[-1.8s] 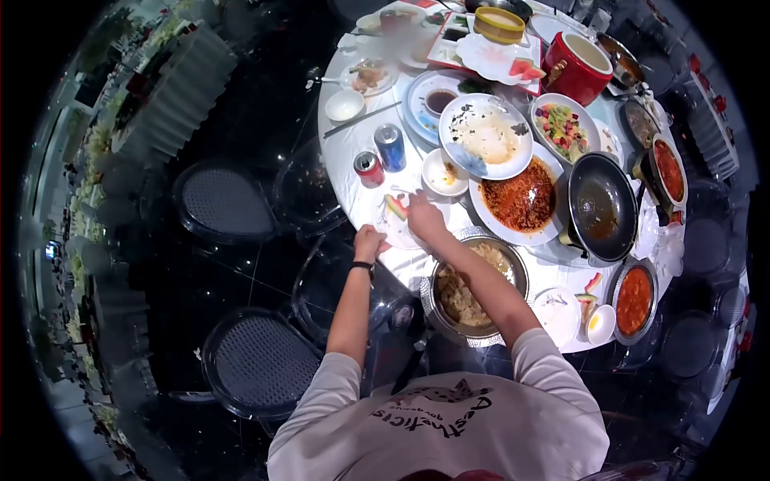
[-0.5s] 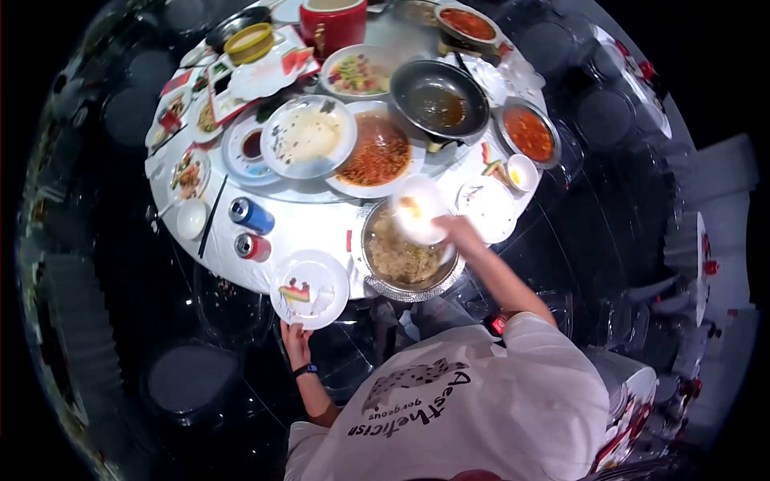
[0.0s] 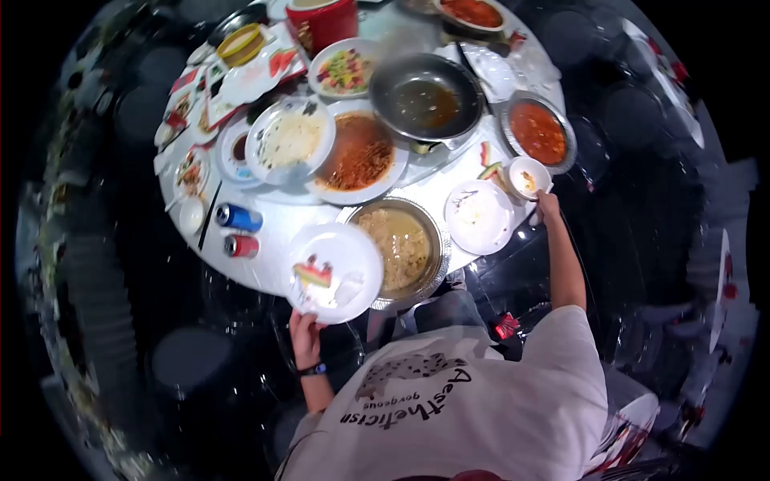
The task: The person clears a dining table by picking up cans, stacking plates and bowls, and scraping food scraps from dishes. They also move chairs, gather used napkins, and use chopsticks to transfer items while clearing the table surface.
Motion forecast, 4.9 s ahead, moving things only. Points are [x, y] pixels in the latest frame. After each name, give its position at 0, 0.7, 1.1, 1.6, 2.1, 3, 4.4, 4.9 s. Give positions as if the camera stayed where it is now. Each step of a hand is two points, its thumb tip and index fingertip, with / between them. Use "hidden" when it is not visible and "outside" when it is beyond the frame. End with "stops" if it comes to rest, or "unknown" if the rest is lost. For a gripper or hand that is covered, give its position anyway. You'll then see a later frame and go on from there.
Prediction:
small white plate: [333, 273] [504, 201] [508, 182] [510, 170] [507, 199] [480, 215] stops
white ceramic spoon: [535, 215] [579, 183] [557, 166] [513, 150] [518, 123] hidden hidden hidden
pair of black chopsticks: [209, 215] [209, 215] [209, 215] hidden hidden hidden [170, 243] [171, 223]
left hand: [313, 318]/[308, 299] [503, 234]/[492, 214] [510, 212]/[497, 192] [534, 182]/[505, 174] [535, 220]/[512, 216] [485, 269]/[483, 272] [185, 255]/[183, 254] [187, 223]/[187, 230]
right hand: [537, 190]/[535, 201] [585, 164]/[580, 175] [571, 158]/[566, 158] [521, 144]/[513, 145] [528, 120]/[521, 120] [499, 81]/[500, 79] [393, 225]/[390, 231] [412, 241]/[409, 245]

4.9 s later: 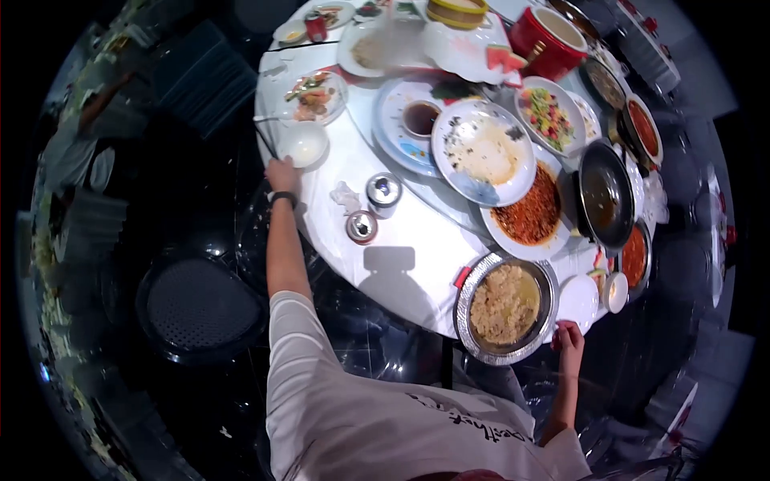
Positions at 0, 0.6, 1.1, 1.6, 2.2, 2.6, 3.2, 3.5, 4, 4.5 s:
small white bowl: [302, 144] [368, 284] [619, 307] [616, 293] stops
pair of black chopsticks: [268, 144] [472, 206] [639, 288] [660, 219] [673, 224] [642, 193] [643, 197] [644, 198] hidden hidden
clear chair with mesh back: [343, 343] [343, 343] [343, 343] [343, 343] [343, 343] [343, 343] [343, 343] [343, 343] [343, 343] [324, 397]
left hand: [293, 157]/[285, 165] [321, 288]/[312, 281] [607, 320]/[602, 315] [649, 243]/[644, 235] [646, 272]/[641, 265] [600, 329]/[599, 324] [581, 341]/[580, 337] [570, 349]/[570, 344] outside outside
right hand: [563, 326]/[558, 327] [488, 351]/[484, 317] [624, 321]/[623, 318] [649, 292]/[649, 287] [659, 238]/[653, 232] [627, 206]/[630, 194] [624, 205]/[628, 202] [625, 206]/[629, 203] [663, 298]/[658, 294] [370, 434]/[370, 438]

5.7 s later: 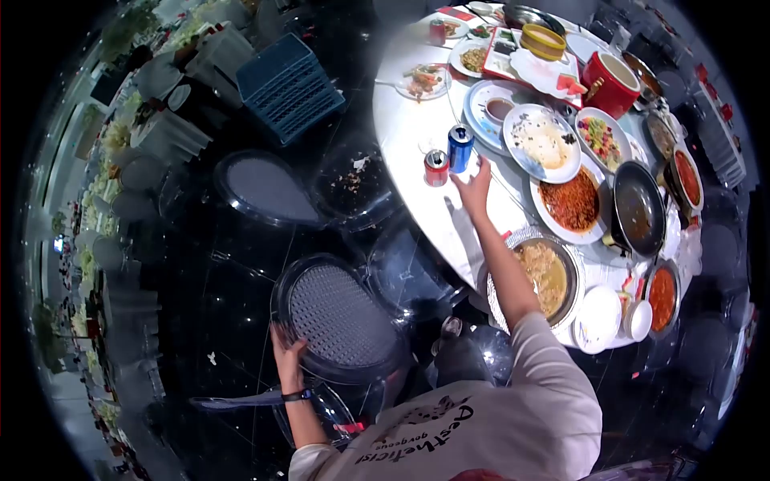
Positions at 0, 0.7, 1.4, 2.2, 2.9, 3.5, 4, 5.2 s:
blue drink can: [460, 148] [580, 268] [698, 297] [716, 194] [713, 197] [716, 242] [702, 237] [704, 236]
red cola can: [436, 168] [436, 165] [597, 269] [634, 326] [628, 359] [666, 322] [705, 199] [697, 167]
left hand: [302, 341]/[273, 319] [456, 176]/[429, 155] [616, 284]/[610, 254] [650, 324]/[639, 315] [646, 351]/[634, 350] [679, 323]/[673, 312] [710, 212]/[711, 194] [702, 179]/[703, 175]
right hand: [451, 175]/[479, 156] [592, 278]/[619, 250] [714, 285]/[707, 280] [708, 189]/[708, 189] [707, 183]/[707, 182] [719, 240]/[725, 239] [700, 244]/[705, 237] [705, 281]/[706, 278]

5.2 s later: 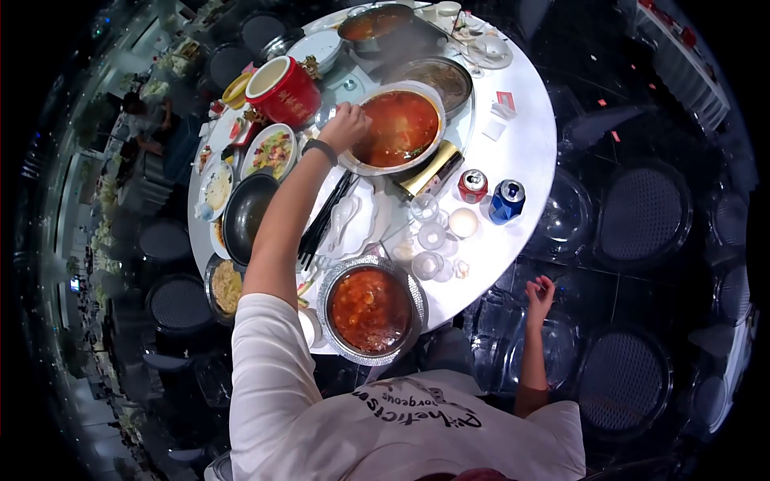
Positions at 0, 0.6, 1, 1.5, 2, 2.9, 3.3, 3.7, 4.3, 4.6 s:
red cola can: [330, 118] [329, 118] [321, 119] [326, 122] [327, 126] [501, 250] [481, 235] hidden hidden hidden
left hand: [356, 123]/[358, 116] [358, 120]/[357, 115] [349, 116]/[348, 113] [353, 120]/[348, 120] [348, 126]/[347, 123] [466, 283]/[456, 242] [307, 356]/[293, 340] [239, 402]/[233, 397] [172, 371]/[172, 370] [140, 319]/[144, 320]
right hand: [529, 284]/[542, 276] [528, 292]/[539, 285] [525, 293]/[533, 286] [525, 296]/[531, 289] [529, 300]/[533, 294] [497, 255]/[514, 242] [475, 250]/[505, 234] [293, 314]/[296, 303] [191, 348]/[192, 350] [164, 317]/[165, 319]

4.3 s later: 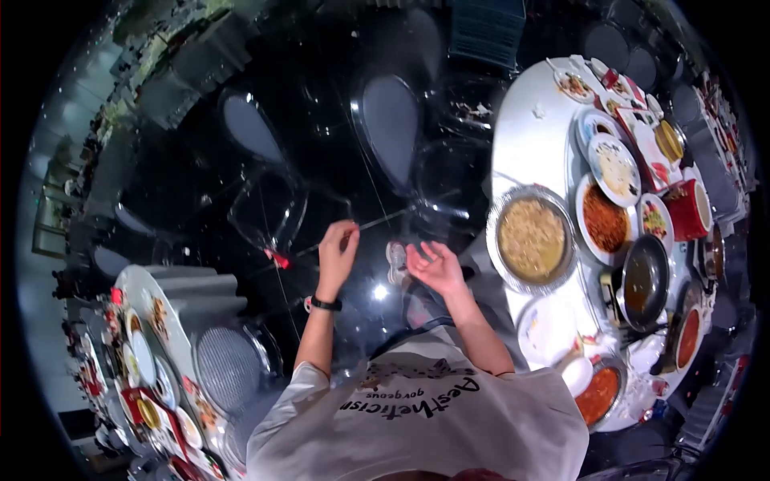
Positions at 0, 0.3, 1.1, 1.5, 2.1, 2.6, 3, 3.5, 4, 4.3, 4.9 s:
clear chair with mesh back: [411, 150] [411, 150] [424, 120] [434, 114] [402, 157] [418, 119] stops
small white plate: [574, 85] [574, 85] [574, 85] [574, 85] [574, 85] [574, 85] [574, 85] [574, 85] [574, 85] [574, 87] [595, 58]
white ceramic spoon: hidden hidden [557, 72] [557, 72] [557, 72] [557, 72] [557, 72] [573, 49] [597, 51] [574, 39] [559, 58]
pair of black chopsticks: hidden hidden hidden hidden [597, 78] [597, 78] [597, 78] [599, 80] [596, 56] [571, 44] [557, 62]
left hand: [356, 233]/[355, 228] [347, 73]/[345, 82] [402, 58]/[406, 67] outside/[410, 4] outside/[407, 5] outside outside [584, 59]/[585, 60] [573, 34]/[572, 37] [571, 76]/[575, 80] [588, 49]/[593, 53]
right hand: [435, 244]/[427, 245] [411, 134]/[406, 136] [407, 77]/[415, 65] [405, 62]/[411, 54] [341, 108]/[349, 112] [513, 23]/[514, 28] [553, 62]/[550, 62] [565, 39]/[565, 40] [589, 42]/[588, 42] [568, 33]/[568, 34] [551, 49]/[551, 49]

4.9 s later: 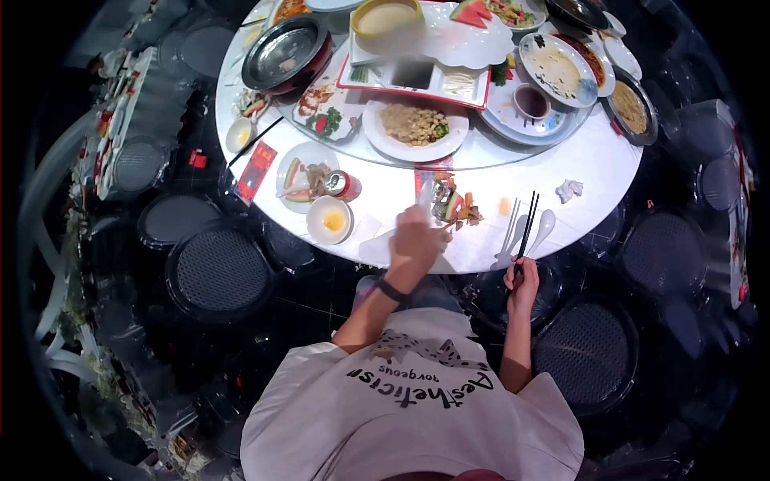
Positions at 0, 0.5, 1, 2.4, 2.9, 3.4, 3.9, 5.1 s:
small white plate: [426, 204] [428, 197] [531, 211] stops
white ceramic spoon: [543, 232] [561, 247] [576, 273] [402, 223] [356, 216] [327, 225] stops
pair of black chopsticks: [526, 234] [543, 262] [544, 267] [385, 230] [350, 213] [337, 217] [326, 223] [443, 243]
white ceramic spoon: [295, 188] [295, 188] [295, 188] [281, 180] [273, 185] [318, 225] [326, 226] [326, 226]
small white plate: [307, 176] [307, 176] [307, 176] [307, 176] [307, 176] [307, 176] [305, 172] [423, 233]
left hand: [436, 228]/[424, 217] [409, 224]/[392, 203] [493, 254]/[489, 240] [270, 192]/[266, 183] [262, 197]/[263, 200] [315, 241]/[321, 236] [287, 196]/[284, 195] [411, 256]/[398, 256]
right hand: [530, 260]/[521, 263] [547, 270]/[537, 271] [556, 293]/[548, 292] [380, 259]/[373, 261] [350, 251]/[351, 252] [336, 247]/[339, 242] [329, 257]/[329, 235] [454, 282]/[455, 269]

